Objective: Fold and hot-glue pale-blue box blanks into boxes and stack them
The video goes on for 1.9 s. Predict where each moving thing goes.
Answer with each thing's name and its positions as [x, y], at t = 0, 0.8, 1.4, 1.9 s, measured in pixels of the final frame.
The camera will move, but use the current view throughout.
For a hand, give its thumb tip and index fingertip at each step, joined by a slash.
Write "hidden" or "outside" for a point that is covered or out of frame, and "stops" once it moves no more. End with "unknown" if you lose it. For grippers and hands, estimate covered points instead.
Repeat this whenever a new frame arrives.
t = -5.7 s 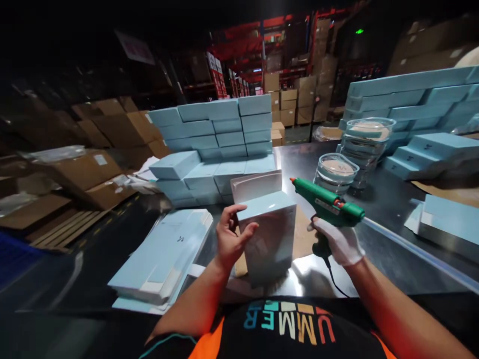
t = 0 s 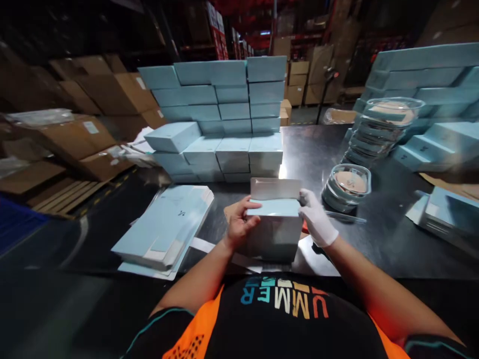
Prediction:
pale-blue cardboard box: [274, 224] [273, 226] [214, 126] [202, 128]
left hand: [258, 215]/[257, 206] [253, 229]/[248, 190] [193, 127]/[204, 143] [174, 171]/[145, 159]

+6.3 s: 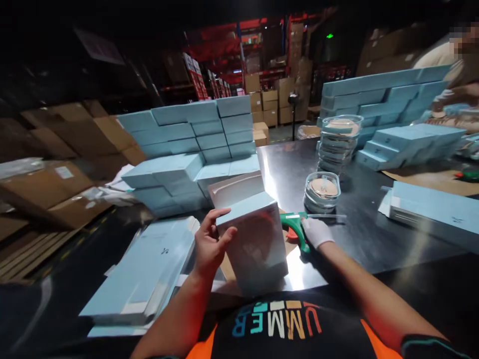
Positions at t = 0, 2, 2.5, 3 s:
pale-blue cardboard box: [253, 237] [316, 204] [278, 237] [256, 237]
clear lidded glass container: [323, 187] [367, 183] [296, 214] hidden
left hand: [238, 224]/[229, 212] [293, 224]/[292, 214] [258, 264]/[245, 236] [247, 256]/[240, 239]
right hand: [295, 208]/[298, 219] [378, 187]/[370, 185] [297, 211]/[294, 201] [271, 240]/[266, 219]

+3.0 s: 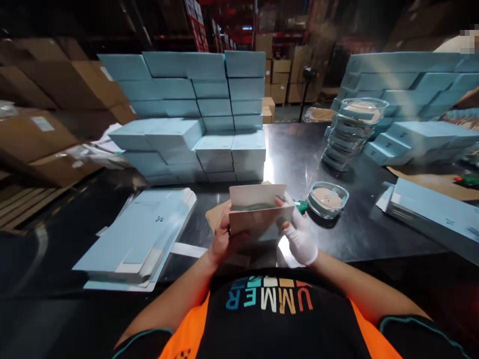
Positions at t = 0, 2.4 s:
green hot glue gun: [301, 206] [295, 218]
left hand: [247, 235]/[241, 217] [242, 214]/[237, 201]
right hand: [276, 223]/[271, 202] [296, 197]/[293, 203]

